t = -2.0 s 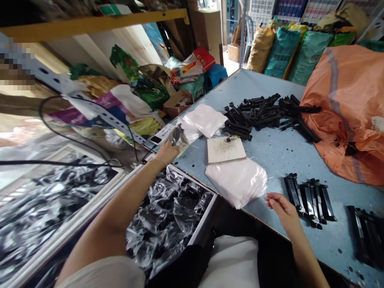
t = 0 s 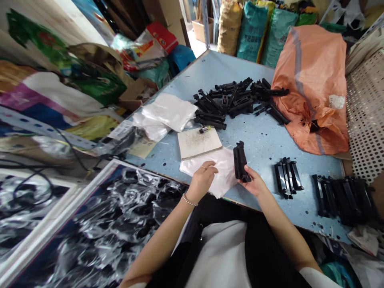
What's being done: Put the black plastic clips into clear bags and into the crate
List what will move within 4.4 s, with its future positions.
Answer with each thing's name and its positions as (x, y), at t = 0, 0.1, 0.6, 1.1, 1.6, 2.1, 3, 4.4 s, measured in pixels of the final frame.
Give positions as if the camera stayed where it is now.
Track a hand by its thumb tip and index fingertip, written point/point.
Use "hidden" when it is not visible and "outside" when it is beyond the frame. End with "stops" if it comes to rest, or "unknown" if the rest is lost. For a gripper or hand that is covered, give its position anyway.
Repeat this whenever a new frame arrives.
bunch of black plastic clips: (240, 162) (239, 161) (236, 168) (163, 150) (135, 139) (134, 142) stops
clear plastic bag: (220, 170) (219, 168) (234, 164) (165, 151) (136, 140) (134, 143) stops
bunch of black plastic clips: (283, 179) (283, 179) (283, 179) (283, 179) (283, 179) (283, 179) (283, 179) (280, 191)
clear plastic bag: hidden hidden hidden (222, 167) (227, 165) (230, 168) (253, 171) (275, 176)
left hand: (213, 171)/(217, 171) (213, 172)/(220, 169) (226, 187)/(239, 172) (176, 173)/(178, 173) (141, 159)/(140, 165) (234, 163)/(233, 157) (240, 172)/(240, 173) (262, 177)/(270, 165)
right hand: (241, 166)/(239, 169) (247, 168)/(244, 170) (239, 172)/(234, 178) (243, 173)/(241, 173) (246, 181)/(244, 181) (249, 175)/(247, 174) (264, 172)/(265, 177) (288, 204)/(282, 187)

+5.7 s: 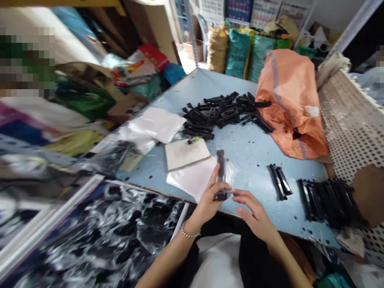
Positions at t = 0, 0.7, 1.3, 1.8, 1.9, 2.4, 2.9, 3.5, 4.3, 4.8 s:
bunch of black plastic clips: (221, 174) (131, 158) (122, 158) (122, 158) (122, 158) (122, 158) (122, 158) (122, 158) hidden hidden
clear plastic bag: (224, 172) (131, 159) (122, 159) (122, 159) (122, 159) (122, 159) (122, 159) (122, 159) hidden hidden
bunch of black plastic clips: (280, 181) (276, 177) (266, 180) (215, 164) (220, 166) (217, 186) (215, 172) (144, 160) stops
clear plastic bag: (195, 179) (195, 179) (210, 179) (200, 185) (202, 183) (209, 180) (214, 174) (143, 162) stops
left hand: (222, 192)/(227, 186) (153, 174)/(163, 171) (209, 180)/(203, 182) (204, 179)/(196, 177) (202, 177)/(195, 177) (193, 176)/(201, 164) (211, 201)/(222, 185) (137, 185)/(151, 182) (215, 112)/(206, 107) (238, 128)/(234, 127)
right hand: (239, 207)/(233, 199) (271, 182)/(274, 176) (269, 190)/(266, 190) (219, 173)/(211, 174) (219, 173)/(212, 173) (227, 186)/(216, 200) (213, 186)/(211, 190) (224, 193)/(222, 191) (244, 185)/(239, 188) unknown

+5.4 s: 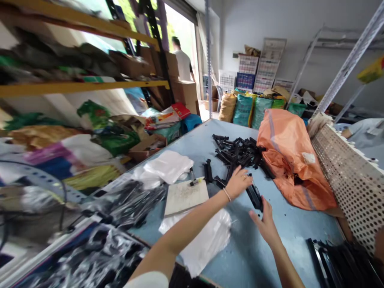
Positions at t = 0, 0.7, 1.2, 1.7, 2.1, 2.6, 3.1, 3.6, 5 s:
bunch of black plastic clips: (254, 195) (255, 217) (249, 224) (251, 227) (247, 215) (247, 212) (247, 217) (251, 233) (264, 261)
left hand: (250, 182)/(251, 180) (250, 206)/(265, 202) (248, 198)/(259, 208) (262, 224)/(259, 221) (255, 204)/(256, 205) (252, 202)/(251, 205) (252, 203)/(254, 209) (255, 213)/(258, 220) (265, 235)/(264, 227)
right hand: (253, 210)/(258, 200) (259, 232)/(242, 235) (269, 214)/(262, 206) (266, 215)/(264, 211) (257, 226)/(255, 231) (252, 230)/(250, 245) (250, 241)/(252, 241) (254, 240)/(255, 260) (234, 190)/(237, 191)

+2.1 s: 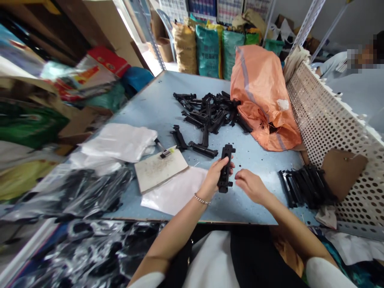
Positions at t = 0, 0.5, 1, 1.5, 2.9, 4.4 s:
bunch of black plastic clips: (225, 169) (225, 166) (226, 170) (232, 181) (246, 195) (243, 194)
pair of black plastic clips: (203, 150) (203, 150) (203, 150) (203, 150) (202, 147) (253, 195)
left hand: (231, 157)/(234, 158) (228, 156)/(229, 159) (229, 157)/(233, 161) (234, 165)/(238, 170) (245, 178)/(244, 173) (238, 191)/(239, 178)
right hand: (236, 175)/(235, 179) (231, 179)/(232, 190) (230, 188)/(234, 187) (235, 185)/(238, 198) (211, 150)/(215, 150) (206, 138)/(210, 139)

